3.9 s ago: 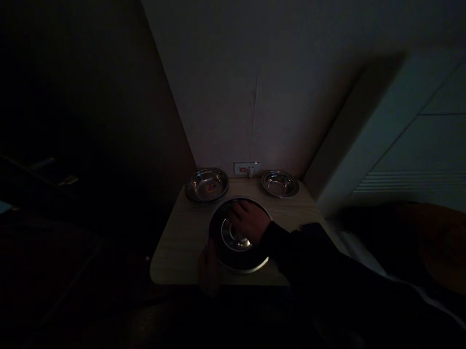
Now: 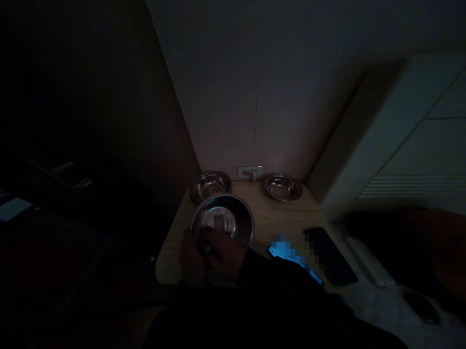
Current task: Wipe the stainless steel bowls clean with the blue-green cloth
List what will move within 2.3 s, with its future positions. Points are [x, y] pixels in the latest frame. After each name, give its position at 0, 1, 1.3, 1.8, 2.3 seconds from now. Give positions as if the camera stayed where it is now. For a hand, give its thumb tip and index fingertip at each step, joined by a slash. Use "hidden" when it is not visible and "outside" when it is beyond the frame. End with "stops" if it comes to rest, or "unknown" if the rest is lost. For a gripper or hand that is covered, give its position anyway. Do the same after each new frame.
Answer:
large stainless steel bowl: hidden [229, 236] [202, 228] [181, 229] [193, 226]
blue-green cloth: [205, 245] [232, 208] [254, 232] [230, 227] [237, 229]
right hand: [211, 252]/[204, 243] [231, 217]/[225, 209] [256, 229]/[247, 224] [230, 242]/[222, 224] [233, 240]/[229, 225]

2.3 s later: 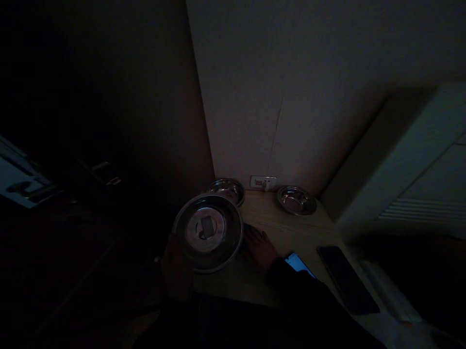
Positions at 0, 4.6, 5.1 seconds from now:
large stainless steel bowl: [208, 232] [291, 217] [291, 225]
left hand: [172, 237]/[185, 232] [272, 195]/[271, 195] [274, 198]/[275, 200]
right hand: [244, 251]/[240, 234] [328, 198]/[326, 198] [311, 202]/[309, 204]

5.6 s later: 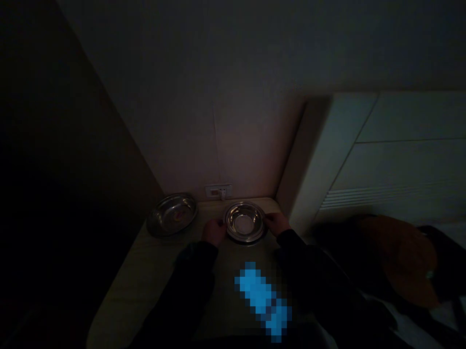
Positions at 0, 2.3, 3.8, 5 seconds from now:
large stainless steel bowl: [245, 238] [251, 218] [250, 213] [250, 213]
small stainless steel bowl: [245, 222] [250, 210] stops
blue-green cloth: hidden hidden [198, 267] [122, 303]
left hand: [230, 221]/[227, 227] [237, 213]/[237, 213] [186, 240]/[185, 239] [105, 298]/[118, 281]
right hand: [260, 217]/[260, 214] [271, 202]/[272, 200] [245, 233]/[242, 233] [137, 271]/[147, 271]

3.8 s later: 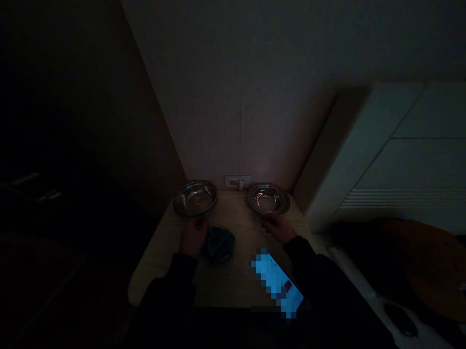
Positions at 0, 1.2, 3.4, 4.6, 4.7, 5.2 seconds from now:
blue-green cloth: [218, 245] [163, 261] [193, 264] [212, 255] [212, 258] [219, 260]
left hand: [209, 220]/[208, 220] [148, 256]/[156, 245] unknown
right hand: [262, 221]/[259, 221] [171, 239]/[178, 241] [201, 230]/[201, 233] [232, 240]/[234, 232] [231, 242]/[232, 238] [238, 245]/[236, 236]

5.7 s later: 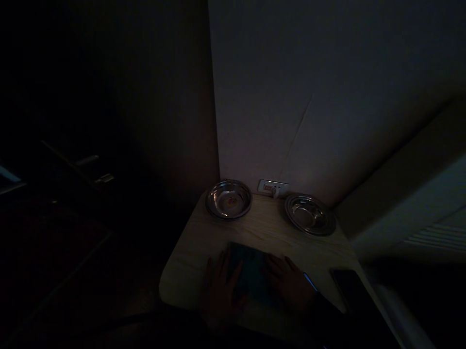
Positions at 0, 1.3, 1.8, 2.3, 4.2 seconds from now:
stainless steel bowl with orange sticker: [229, 200] [225, 194] [226, 186] [224, 200] [241, 280]
blue-green cloth: [251, 274] [254, 275] [254, 275] [254, 275] [309, 282]
left hand: [245, 290]/[242, 259] [206, 202]/[209, 199] [200, 196]/[202, 196] [195, 205]/[195, 198] [209, 280]/[212, 260]

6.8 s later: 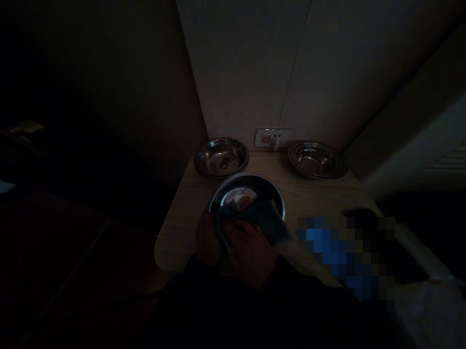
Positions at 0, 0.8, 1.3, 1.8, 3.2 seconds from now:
right hand: [228, 250]/[220, 224] [237, 253]/[230, 236] [236, 251]/[227, 238] [232, 253]/[216, 235] [242, 264]/[226, 243]

